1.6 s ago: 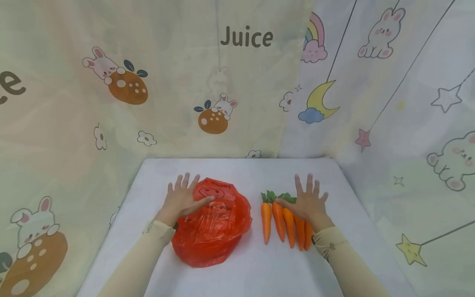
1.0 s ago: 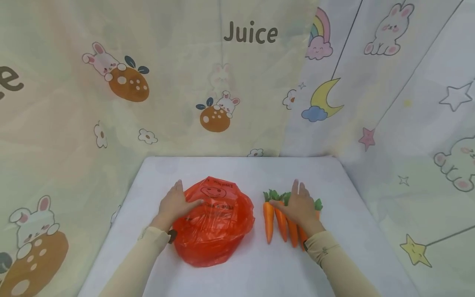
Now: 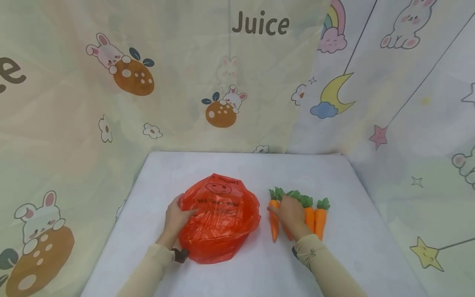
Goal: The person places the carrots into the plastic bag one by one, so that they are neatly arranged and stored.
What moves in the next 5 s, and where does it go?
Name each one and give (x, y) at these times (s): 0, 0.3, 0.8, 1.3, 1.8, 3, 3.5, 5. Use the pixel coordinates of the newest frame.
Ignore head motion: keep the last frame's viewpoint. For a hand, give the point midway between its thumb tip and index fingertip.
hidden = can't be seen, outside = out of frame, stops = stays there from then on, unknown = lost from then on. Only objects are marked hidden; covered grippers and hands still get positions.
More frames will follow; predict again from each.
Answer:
orange toy carrot: (275, 216) (274, 217) (273, 216) (269, 216) (254, 202) (205, 212) (202, 214) (201, 213)
right hand: (277, 211) (275, 213) (275, 211) (270, 208) (255, 195) (209, 205) (205, 208) (249, 173)

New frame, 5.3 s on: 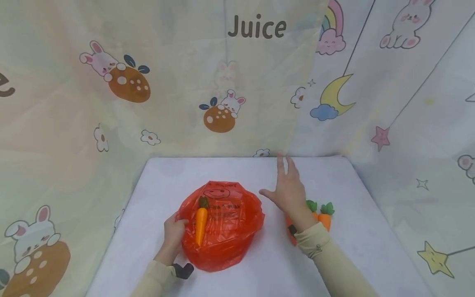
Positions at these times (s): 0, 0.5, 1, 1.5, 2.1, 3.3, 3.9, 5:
orange toy carrot: (290, 226) (290, 226) (290, 226) (290, 221) (293, 217) (270, 205) (241, 208) (214, 213)
right hand: (272, 173) (287, 194) (288, 211) (294, 212) (297, 215) (270, 200) (242, 202) (219, 206)

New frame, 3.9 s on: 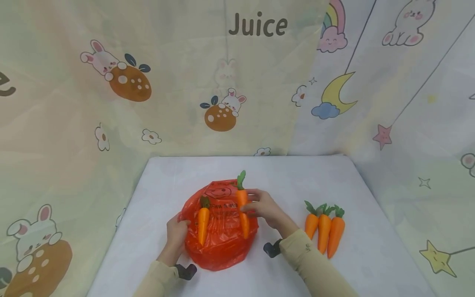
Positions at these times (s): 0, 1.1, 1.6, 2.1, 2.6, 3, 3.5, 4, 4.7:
orange toy carrot: (243, 207) (217, 213) (217, 218) stops
right hand: (244, 201) (220, 205) (218, 214) (215, 214) (214, 213) (215, 212) (232, 201) (280, 189) (310, 208)

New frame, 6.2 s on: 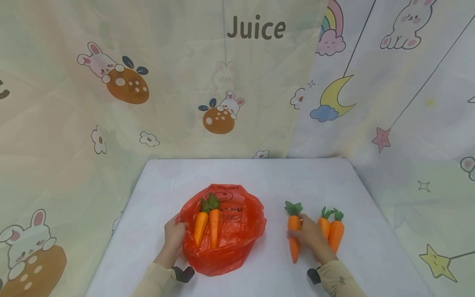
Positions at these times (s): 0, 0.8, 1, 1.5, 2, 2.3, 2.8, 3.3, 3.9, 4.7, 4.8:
orange toy carrot: (294, 233) (276, 219) (266, 217) (238, 210) (228, 206) (230, 213) (230, 220) (226, 224) stops
right hand: (297, 226) (278, 213) (267, 210) (239, 203) (230, 199) (233, 205) (231, 213) (230, 217) (225, 219) (245, 189) (253, 185)

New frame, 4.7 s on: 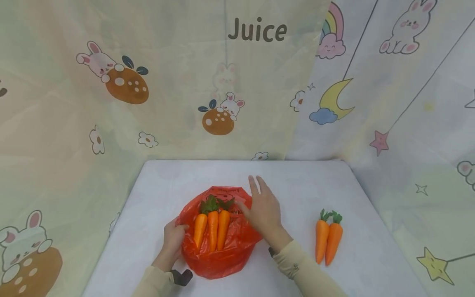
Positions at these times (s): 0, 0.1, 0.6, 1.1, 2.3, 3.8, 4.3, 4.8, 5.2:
orange toy carrot: (321, 235) (321, 235) (321, 235) (321, 235) (321, 243) (261, 228) (237, 221) (233, 216) (233, 222)
right hand: (245, 191) (253, 186) (296, 201) (319, 219) (325, 236) (258, 217) (237, 210) (236, 207) (234, 213)

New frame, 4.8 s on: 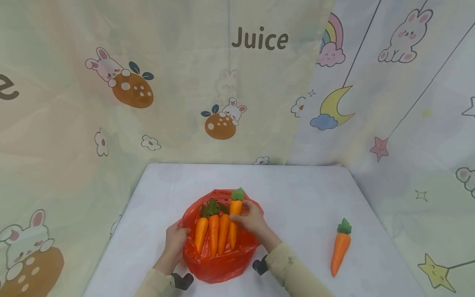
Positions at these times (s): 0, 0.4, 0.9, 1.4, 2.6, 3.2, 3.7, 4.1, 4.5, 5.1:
orange toy carrot: (235, 218) (234, 225) (235, 228) stops
orange toy carrot: (341, 248) (341, 248) (341, 248) (341, 248) (341, 248) (341, 248) (341, 248) (341, 249) (329, 248) (300, 243)
right hand: (237, 210) (235, 216) (237, 222) (234, 224) (304, 198) (347, 230) (346, 248) (345, 248) (331, 243) (298, 235)

